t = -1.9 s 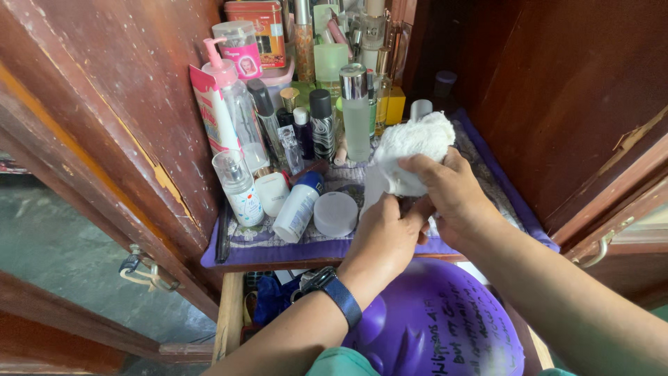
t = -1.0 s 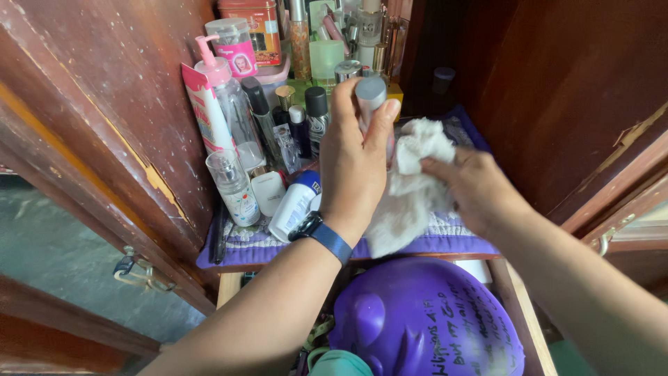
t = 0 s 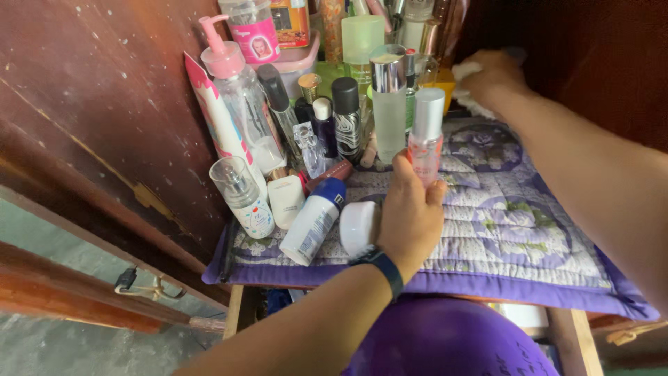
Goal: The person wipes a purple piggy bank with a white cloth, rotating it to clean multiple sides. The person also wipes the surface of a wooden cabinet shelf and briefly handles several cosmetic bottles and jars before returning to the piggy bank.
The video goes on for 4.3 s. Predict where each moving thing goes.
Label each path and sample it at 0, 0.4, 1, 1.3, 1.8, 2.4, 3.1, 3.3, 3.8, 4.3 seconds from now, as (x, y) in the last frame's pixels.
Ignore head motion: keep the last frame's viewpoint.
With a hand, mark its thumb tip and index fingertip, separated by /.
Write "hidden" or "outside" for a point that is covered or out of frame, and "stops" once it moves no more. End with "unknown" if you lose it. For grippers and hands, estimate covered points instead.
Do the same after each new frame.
white cloth: (470, 89) (500, 189) stops
small thin stick: hidden hidden hidden hidden hidden hidden (501, 68) (514, 96) hidden hidden
right hand: (462, 86)/(461, 73) (471, 116)/(477, 112) (436, 107)/(462, 91) (449, 108)/(464, 94) (481, 129)/(479, 124) (496, 144)/(478, 137) (522, 89)/(514, 85) (533, 96)/(525, 88) outside (503, 74)/(501, 72)

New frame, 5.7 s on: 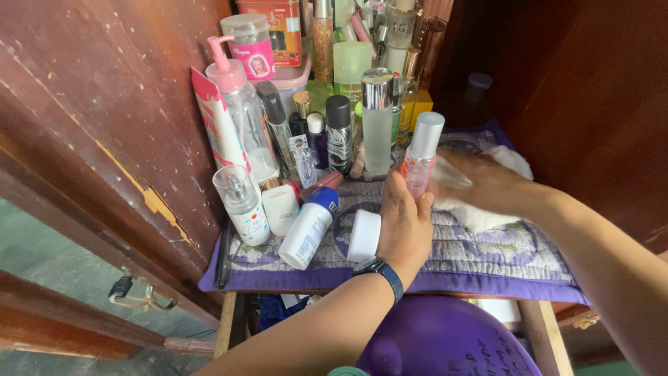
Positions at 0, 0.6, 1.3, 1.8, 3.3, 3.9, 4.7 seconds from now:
white cloth: (485, 193) (470, 152) (480, 151) (478, 181) (475, 163) (454, 121) (475, 196)
pink spray bottle with silver cap: (421, 157) (429, 161) (423, 155) (423, 158) (419, 155) (419, 151) (412, 119)
left hand: (428, 196)/(405, 173) (436, 198)/(413, 169) (430, 191)/(403, 170) (434, 192)/(403, 166) (430, 193)/(404, 168) (432, 190)/(407, 167) (437, 157)/(395, 129)
right hand: (447, 193)/(448, 159) (460, 127)/(442, 110) (438, 177)/(431, 160) (496, 159)/(501, 154) (468, 139)/(459, 127) (438, 99)/(435, 76) (446, 195)/(459, 170)

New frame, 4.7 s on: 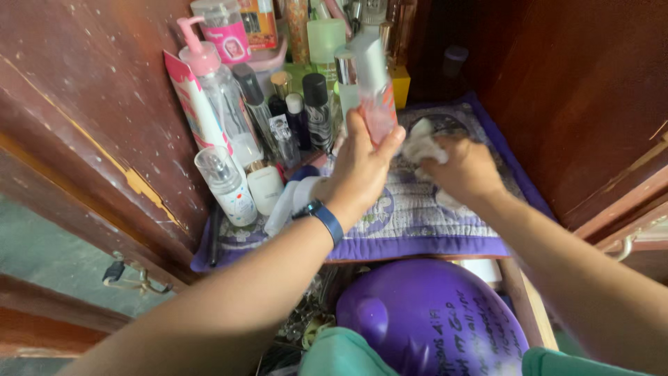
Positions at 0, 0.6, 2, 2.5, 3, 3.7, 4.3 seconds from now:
white cloth: (430, 157) (435, 121) (396, 182) (409, 234) (469, 193) (492, 292) (580, 360)
purple piggy bank: (430, 322) (430, 322) (430, 322) (430, 322) (430, 322) (434, 347) (449, 354)
pink spray bottle with silver cap: (375, 92) (426, 184) (340, 119) (337, 126) (346, 126) stops
round white jar: (309, 195) (309, 195) (309, 195) (309, 195) (332, 231) (319, 231) (319, 231)
left hand: (402, 128)/(363, 105) (441, 203)/(440, 193) (353, 151)/(326, 128) (343, 135)/(304, 97) (357, 238)/(345, 183) (388, 343)/(336, 299) (378, 344)/(345, 294)
right hand: (418, 168)/(430, 143) (424, 140)/(438, 108) (377, 215)/(364, 194) (388, 205)/(377, 197) (475, 170)/(466, 158) (494, 291)/(485, 285) (542, 287)/(501, 275)

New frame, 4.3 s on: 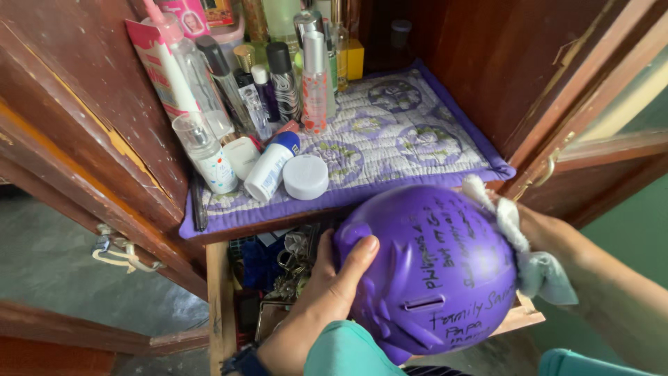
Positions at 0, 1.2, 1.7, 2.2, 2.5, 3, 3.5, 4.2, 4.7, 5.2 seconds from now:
white cloth: (522, 245) (462, 41) (461, 26) (440, 42) (460, 50) (458, 48) (446, 66) (474, 135) (464, 143) (466, 146)
purple piggy bank: (426, 272) (452, 145) (449, 105) (436, 104) (428, 101) (421, 102) (427, 114) (424, 100) (410, 100) (409, 100)
left hand: (367, 243)/(334, 231) (407, 101)/(308, 99) (453, 99)/(376, 46) (434, 86)/(394, 49) (442, 86)/(374, 42) (426, 103)/(367, 58) (395, 67)/(381, 49) (390, 68)/(380, 51) (391, 73)/(380, 52) (395, 74)/(379, 50)
right hand: (489, 193)/(460, 198) (478, 27)/(469, 15) (464, 45)/(465, 27) (445, 45)/(448, 35) (482, 29)/(474, 35) (470, 49)/(473, 54) (448, 55)/(453, 35) (454, 91)/(455, 66) (426, 75)/(433, 54) (430, 75)/(437, 54)

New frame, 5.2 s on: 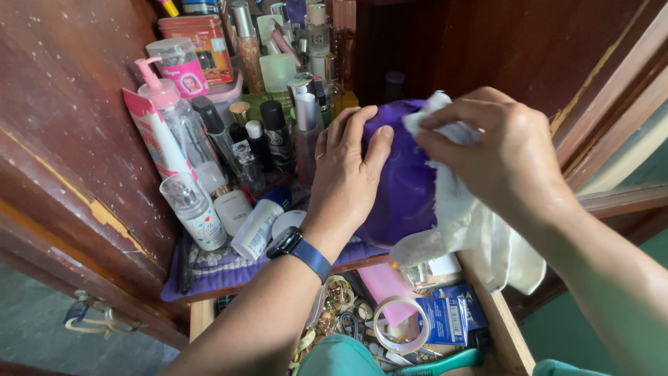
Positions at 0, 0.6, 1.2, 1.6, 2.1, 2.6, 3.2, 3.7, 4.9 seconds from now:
white cloth: (464, 214) (456, 221) (459, 222) (455, 203) (440, 244) (460, 250) (458, 207) (452, 200) (435, 210)
left hand: (388, 135)/(371, 110) (387, 135)/(370, 112) (387, 160)/(371, 134) (391, 164)/(369, 147) (389, 144)/(379, 113) (388, 144)/(378, 112) (390, 145)/(377, 113) (390, 148)/(376, 112) (379, 144)/(372, 110)
right hand: (423, 140)/(430, 120) (449, 116)/(450, 100) (467, 134)/(452, 126) (445, 130)/(446, 127) (474, 182)/(466, 168) (466, 177)/(468, 178) (433, 116)/(443, 118) (416, 131)/(433, 112) (415, 144)/(447, 109)

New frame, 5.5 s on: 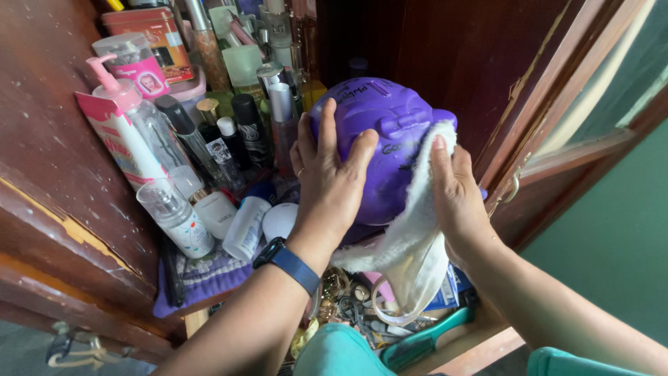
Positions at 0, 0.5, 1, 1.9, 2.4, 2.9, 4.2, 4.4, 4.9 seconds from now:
white cloth: (412, 235) (414, 232) (402, 244) (414, 208) (425, 220) (398, 240) (440, 234) (441, 235) (432, 252)
purple piggy bank: (381, 149) (376, 148) (363, 156) (363, 139) (367, 135) (378, 144) (395, 156) stops
left hand: (371, 139)/(328, 104) (375, 137)/(326, 106) (356, 142)/(322, 98) (427, 132)/(416, 97) (423, 117)/(423, 95) (419, 117)/(409, 87) (438, 141)/(412, 88) stops
right hand: (436, 141)/(429, 139) (462, 122)/(431, 141) (432, 173)/(435, 167) (421, 171)/(435, 164) (433, 166)/(446, 160) (438, 187)/(419, 187) (472, 161)/(451, 156) (475, 169)/(452, 162) (471, 189)/(445, 189)

